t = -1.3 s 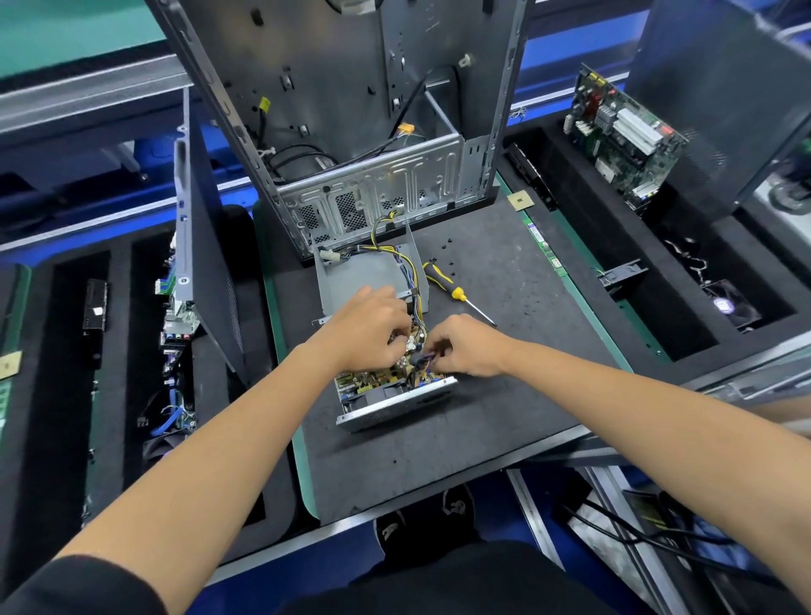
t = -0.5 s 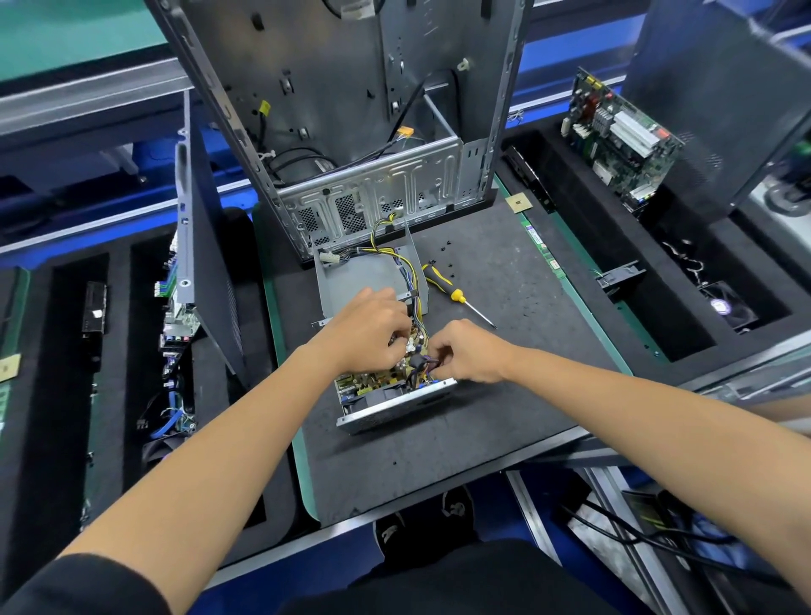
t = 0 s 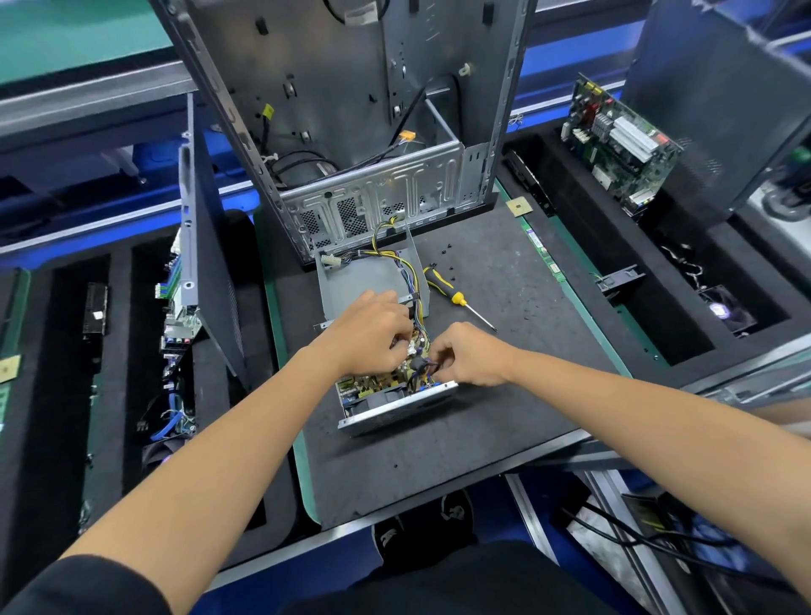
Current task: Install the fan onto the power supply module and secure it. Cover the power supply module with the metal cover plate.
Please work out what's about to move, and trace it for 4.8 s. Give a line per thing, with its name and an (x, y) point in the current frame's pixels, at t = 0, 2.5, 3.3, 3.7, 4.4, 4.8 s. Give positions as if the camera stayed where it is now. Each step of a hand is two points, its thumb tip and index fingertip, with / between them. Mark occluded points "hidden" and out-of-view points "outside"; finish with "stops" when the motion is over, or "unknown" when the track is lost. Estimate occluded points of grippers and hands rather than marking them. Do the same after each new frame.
grey metal cover plate: (369, 279) hidden (384, 275) (387, 220) (367, 127) (377, 143)

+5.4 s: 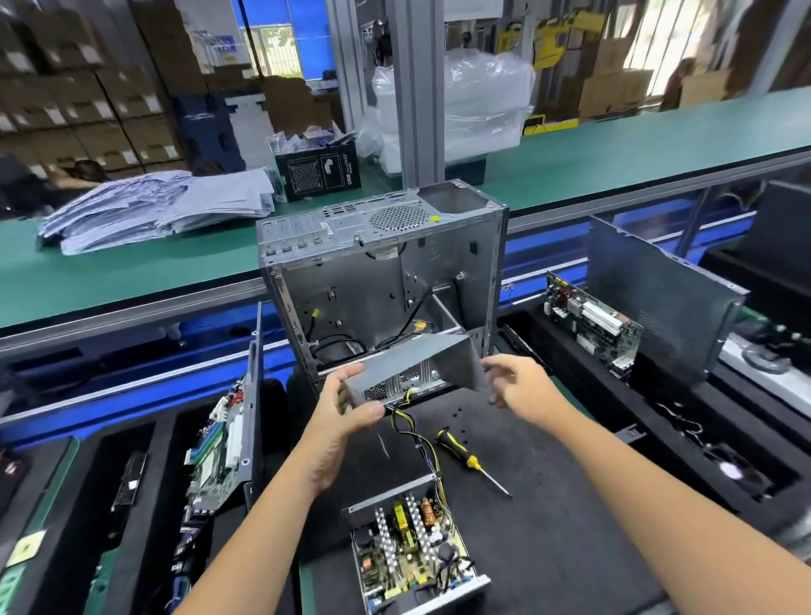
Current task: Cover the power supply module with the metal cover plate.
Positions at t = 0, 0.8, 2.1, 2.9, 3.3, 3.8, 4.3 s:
grey metal cover plate: (413, 356) (435, 403) (480, 373) (472, 390) stops
left hand: (386, 412)/(372, 367) (406, 476)/(362, 377) (447, 439)/(452, 419) (456, 460)/(454, 437) (445, 458)/(453, 429) (448, 451)/(445, 433) (436, 435)/(444, 437)
right hand: (495, 378)/(477, 366) (459, 379)/(452, 400) (505, 354)/(495, 372) (497, 365)/(488, 383) (493, 363)/(482, 378) (492, 363)/(483, 382) (497, 366)/(487, 386)

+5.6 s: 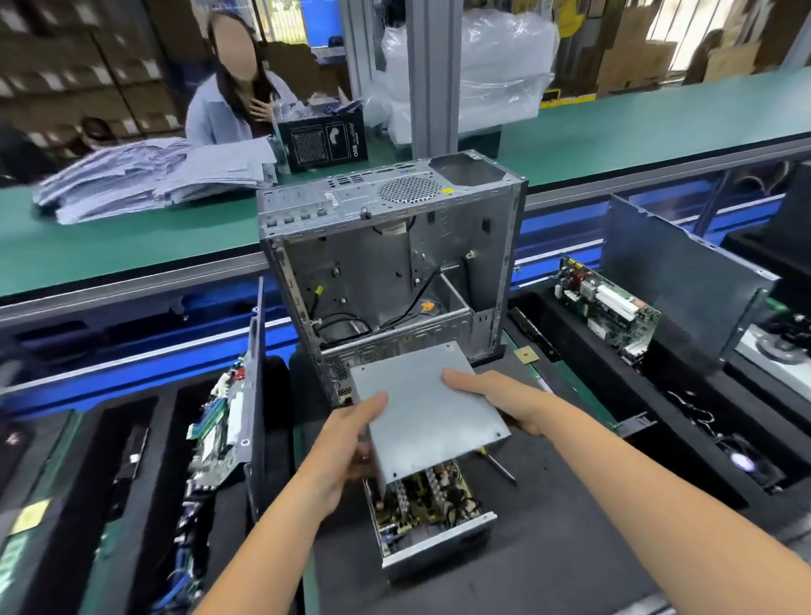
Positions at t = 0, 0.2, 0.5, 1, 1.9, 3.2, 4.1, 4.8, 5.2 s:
grey metal cover plate: (424, 410) (414, 417) (412, 394) (400, 347) (439, 461) (425, 483) (424, 489) stops
left hand: (391, 394)/(399, 407) (372, 406)/(381, 415) (370, 384)/(374, 405) (354, 336)/(364, 359) (396, 443)/(374, 448) (385, 473)/(398, 488) (381, 478)/(384, 489) (381, 478)/(388, 486) (379, 478)/(382, 500)
right hand: (442, 370)/(435, 396) (432, 380)/(428, 403) (430, 366)/(428, 391) (419, 322)/(417, 341) (455, 427)/(447, 444) (440, 448)/(433, 467) (439, 452)/(437, 469) (434, 452)/(435, 469) (440, 449)/(439, 474)

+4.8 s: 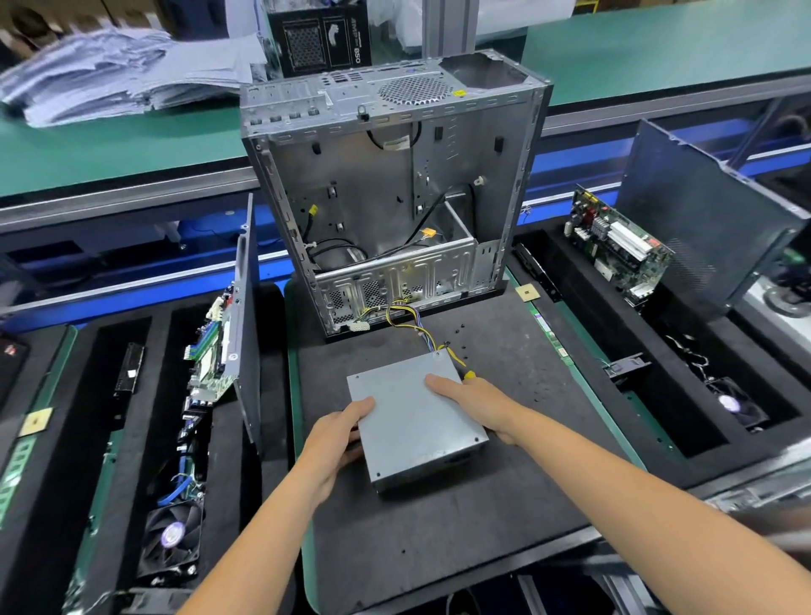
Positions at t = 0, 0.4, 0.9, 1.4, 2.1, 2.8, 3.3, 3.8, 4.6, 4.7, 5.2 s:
left hand: (372, 401)/(380, 409) (370, 401)/(373, 421) (377, 391)/(381, 408) (388, 391)/(394, 405) (385, 388)/(389, 402) (387, 389)/(389, 403) (386, 389)/(393, 408) (387, 393)/(392, 413) stops
right hand: (426, 379)/(426, 396) (432, 376)/(430, 401) (431, 368)/(432, 397) (426, 363)/(430, 366) (428, 359)/(424, 372) (426, 356)/(438, 381) (428, 353)/(435, 386) (419, 365)/(424, 384) (421, 369)/(421, 382) (420, 370)/(419, 384) (423, 374)/(428, 392)

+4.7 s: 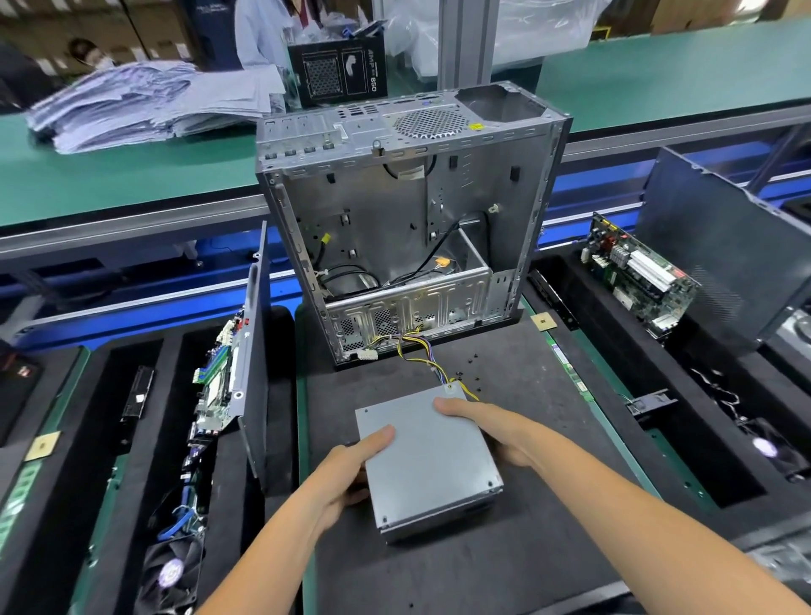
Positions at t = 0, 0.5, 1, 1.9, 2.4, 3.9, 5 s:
power supply module with circuit board: (438, 521) (438, 521) (438, 521) (438, 521) (438, 521) (428, 521) (412, 514)
left hand: (396, 433)/(400, 449) (396, 436)/(399, 451) (398, 437)/(400, 454) (402, 439)/(405, 458) (400, 440)/(405, 460) (396, 429)/(390, 447) (381, 410)/(382, 428)
right hand: (432, 408)/(430, 420) (435, 411)/(440, 428) (434, 406)/(439, 432) (432, 400)/(437, 431) (432, 402)/(438, 428) (435, 401)/(456, 442) (430, 403)/(443, 430)

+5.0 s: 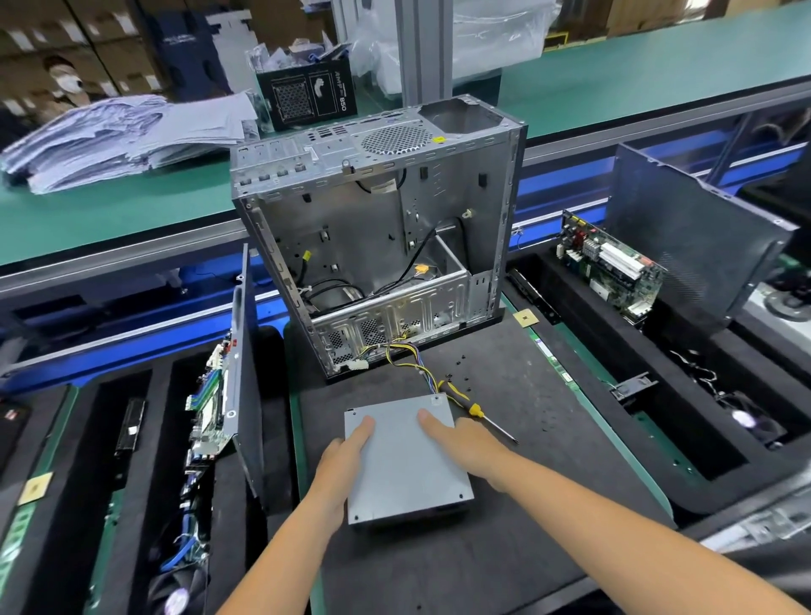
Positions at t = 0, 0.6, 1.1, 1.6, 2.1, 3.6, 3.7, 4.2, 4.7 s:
left hand: (374, 418)/(376, 436) (365, 415)/(387, 432) (361, 405)/(376, 432) (352, 405)/(377, 424) (368, 410)/(384, 425) stops
right hand: (421, 406)/(437, 432) (421, 402)/(428, 432) (421, 402)/(435, 431) (413, 410)/(415, 431) (415, 416)/(418, 428) (417, 404)/(429, 429) (415, 405)/(426, 427) (412, 416)/(422, 431) (408, 408)/(418, 420)

